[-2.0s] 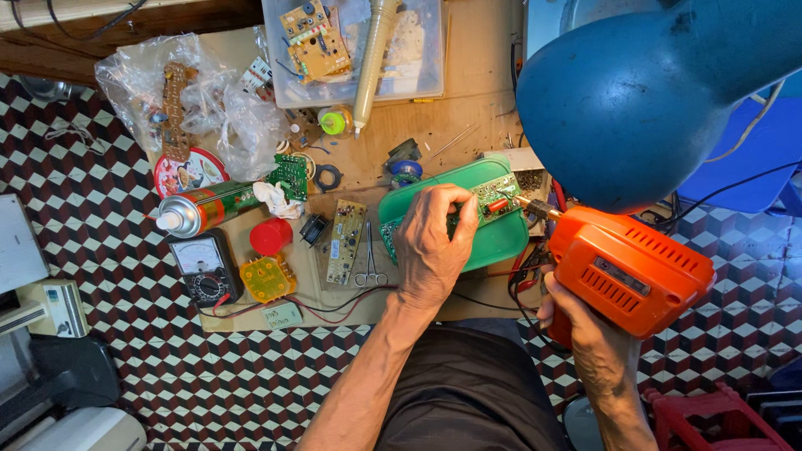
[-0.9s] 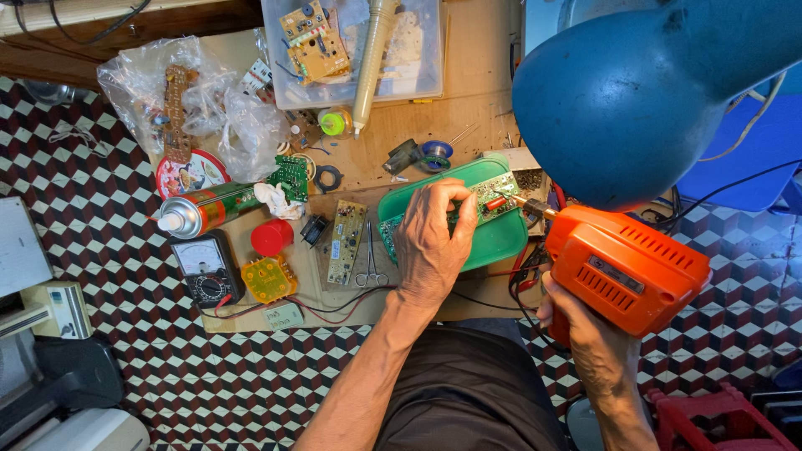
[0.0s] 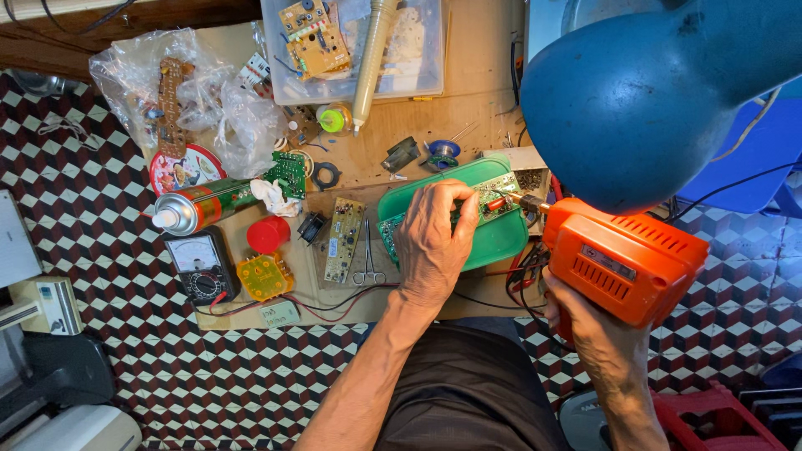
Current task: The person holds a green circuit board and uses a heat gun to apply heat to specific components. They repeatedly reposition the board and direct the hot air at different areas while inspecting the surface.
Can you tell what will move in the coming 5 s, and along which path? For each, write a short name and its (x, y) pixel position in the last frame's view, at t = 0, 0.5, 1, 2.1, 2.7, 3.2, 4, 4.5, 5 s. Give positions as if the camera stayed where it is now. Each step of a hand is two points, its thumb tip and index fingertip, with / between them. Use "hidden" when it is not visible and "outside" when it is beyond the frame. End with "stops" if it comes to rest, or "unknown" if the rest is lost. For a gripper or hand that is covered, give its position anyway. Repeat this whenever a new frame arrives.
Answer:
orange soldering gun: (618, 263) (618, 261) (616, 256) (632, 238) (630, 230) (627, 230) (638, 231) stops
blue spool of solder wire: (442, 155) (424, 160) (436, 160) (426, 161) (425, 161) (435, 159) (435, 161) (428, 163) (424, 163)
right hand: (553, 277)/(554, 273) (554, 279)/(555, 272) (550, 273)/(557, 262) (574, 258)/(575, 249) (573, 253)/(572, 241) (570, 254)/(569, 242) (578, 256)/(579, 259) (583, 261)/(581, 256) (574, 259)/(579, 248)

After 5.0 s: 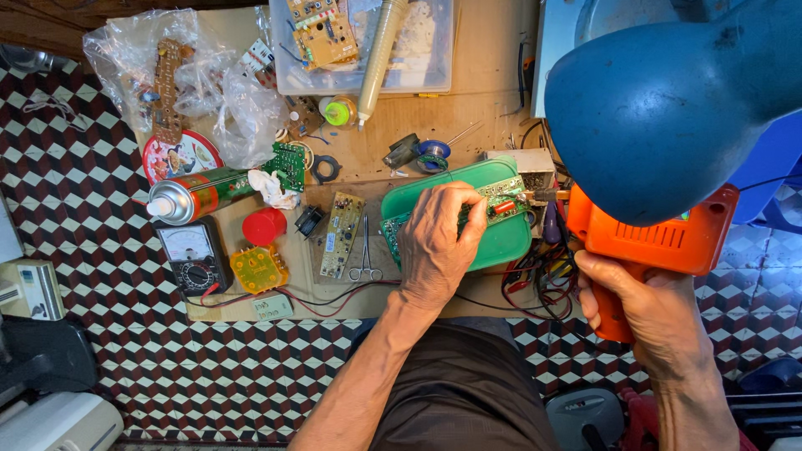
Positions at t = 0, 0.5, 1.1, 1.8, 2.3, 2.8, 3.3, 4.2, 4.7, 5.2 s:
orange soldering gun: (644, 237) (643, 238) (637, 237) (652, 242) (661, 249) (647, 243) (646, 243) (642, 241) stops
right hand: (582, 259)/(586, 249) (581, 260)/(585, 250) (577, 260)/(577, 250) (587, 262)/(585, 249) (593, 268)/(585, 276) (584, 266)/(583, 265) (583, 264)/(585, 257) (579, 264)/(581, 257) stops

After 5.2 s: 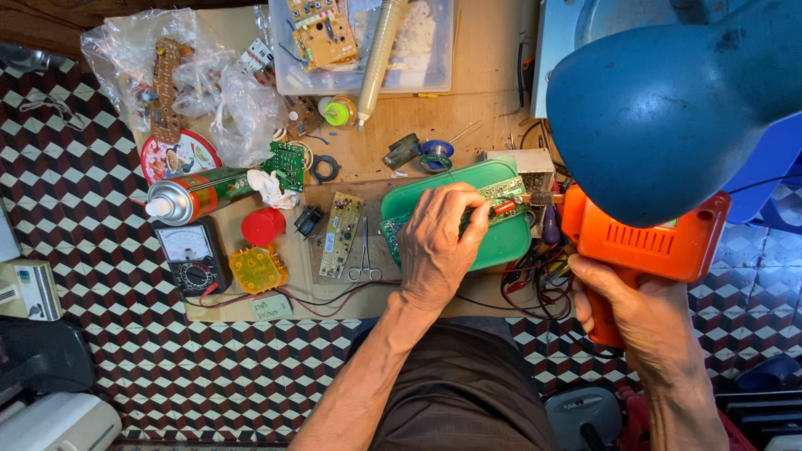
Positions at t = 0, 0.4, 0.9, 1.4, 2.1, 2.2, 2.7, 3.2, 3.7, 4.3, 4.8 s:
orange soldering gun: (638, 239) (638, 239) (660, 244) (648, 242) (646, 239) (644, 238) stops

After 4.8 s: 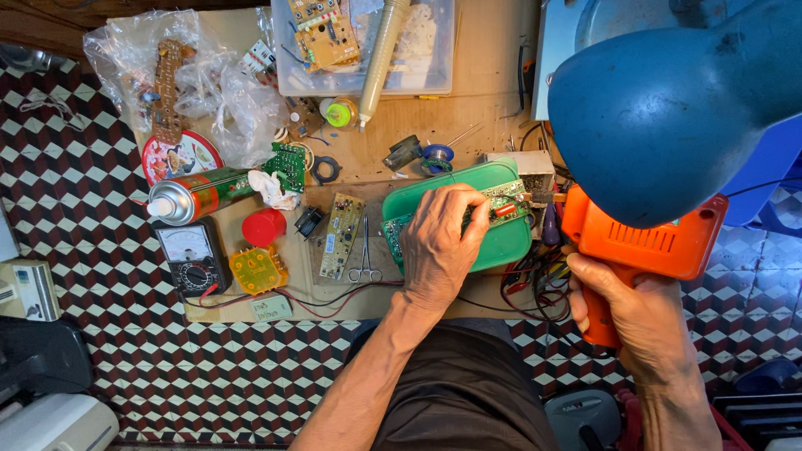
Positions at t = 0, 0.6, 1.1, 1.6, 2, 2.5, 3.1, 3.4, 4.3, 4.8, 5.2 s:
long green circuit board: (494, 207) (493, 207) (491, 208) (493, 204) (497, 206) (516, 200) (543, 210) (604, 227) (548, 230) (577, 206) (592, 203)
orange soldering gun: (637, 239) (636, 239) (644, 243) (676, 255) (768, 363) (674, 329) (643, 280) (671, 292) stops
blue spool of solder wire: (436, 159) (437, 158) (436, 158) (440, 158) (506, 153) stops
left hand: (486, 206)/(475, 204) (485, 207)/(475, 204) (482, 204)/(471, 202) (484, 198)/(472, 197) (488, 186)/(478, 183) (519, 224)/(517, 170) (554, 235)/(544, 184) (591, 250)/(620, 196) (558, 200)/(551, 160) (562, 176)/(535, 138) (563, 167)/(556, 148)
right hand: (574, 262)/(577, 248) (574, 263)/(577, 251) (584, 268)/(580, 252) (615, 270)/(598, 258) (720, 354)/(684, 339) (670, 308)/(639, 302) (621, 275)/(593, 285) (706, 258)/(669, 247) (600, 142)/(592, 137) (554, 246)/(615, 170) (559, 244)/(629, 174)

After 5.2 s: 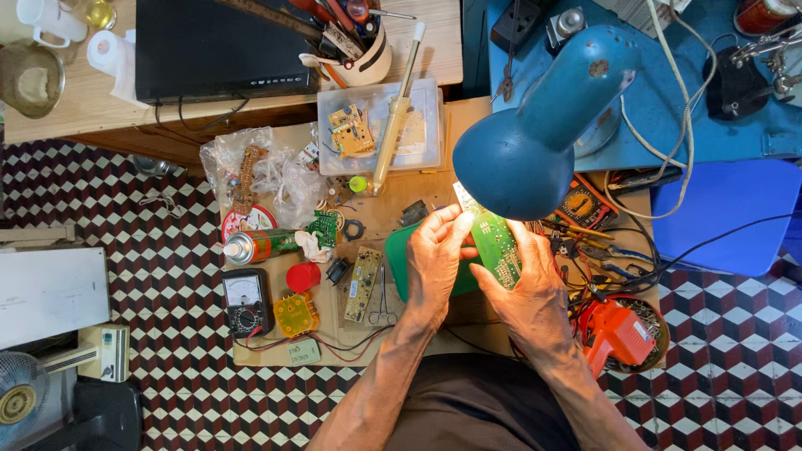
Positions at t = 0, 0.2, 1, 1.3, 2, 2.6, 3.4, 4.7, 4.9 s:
long green circuit board: (493, 241) (492, 241) (491, 243) (492, 244) (488, 245) (495, 249) (474, 260) (449, 277) (449, 277)
left hand: (466, 216)/(470, 207) (465, 213)/(469, 209) (464, 215)/(471, 213) (463, 217)/(470, 216) (456, 221)/(466, 221) (467, 228)/(470, 220) (459, 236)/(465, 230) (469, 154)/(466, 149) (456, 160)/(458, 158)
right hand: (474, 270)/(509, 219) (475, 270)/(511, 219) (480, 276)/(513, 219) (477, 274)/(513, 222) (475, 274)/(502, 230) (474, 274)/(509, 224) (455, 294)/(495, 236) (600, 346)/(581, 355) (616, 348)/(592, 355)

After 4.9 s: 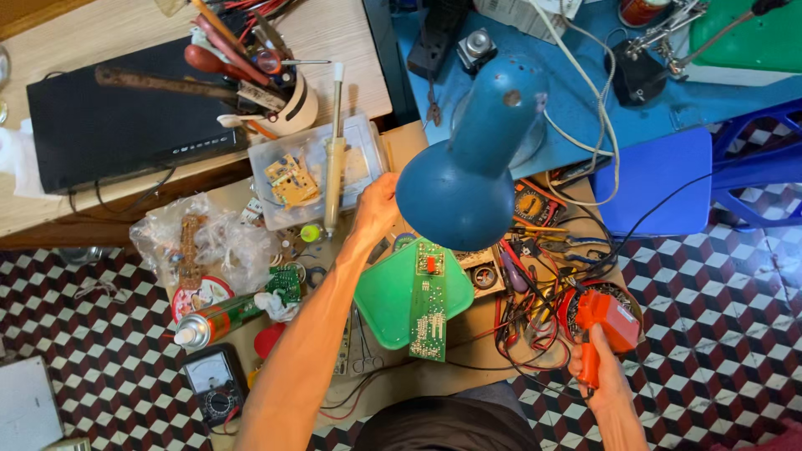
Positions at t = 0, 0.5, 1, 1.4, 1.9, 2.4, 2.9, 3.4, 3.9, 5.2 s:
orange soldering gun: (605, 323) (594, 337) (525, 277) (522, 275) (546, 304) (531, 362) (519, 355) (517, 350) (516, 343) (570, 332)
blue spool of solder wire: (403, 241) (407, 238) (406, 238) (406, 238) (400, 241) (393, 245) (389, 244) (386, 242) (383, 240) (362, 258)
left hand: (409, 183)/(411, 180) (408, 228)/(413, 215) (389, 240)/(397, 228) (388, 242)/(392, 234) (411, 243)/(412, 241) (414, 252)/(411, 247) (413, 252)/(411, 247) (413, 251)/(409, 247) (410, 250)/(407, 245) (370, 252)/(361, 233)
right hand: (599, 326)/(579, 337) (538, 342)/(531, 321) (508, 305)/(495, 285) (503, 301)/(492, 284) (516, 324)/(521, 304) (504, 334)/(518, 303) (487, 326)/(499, 294) (487, 322)/(496, 291) (488, 320)/(495, 289) (539, 352)/(525, 334)

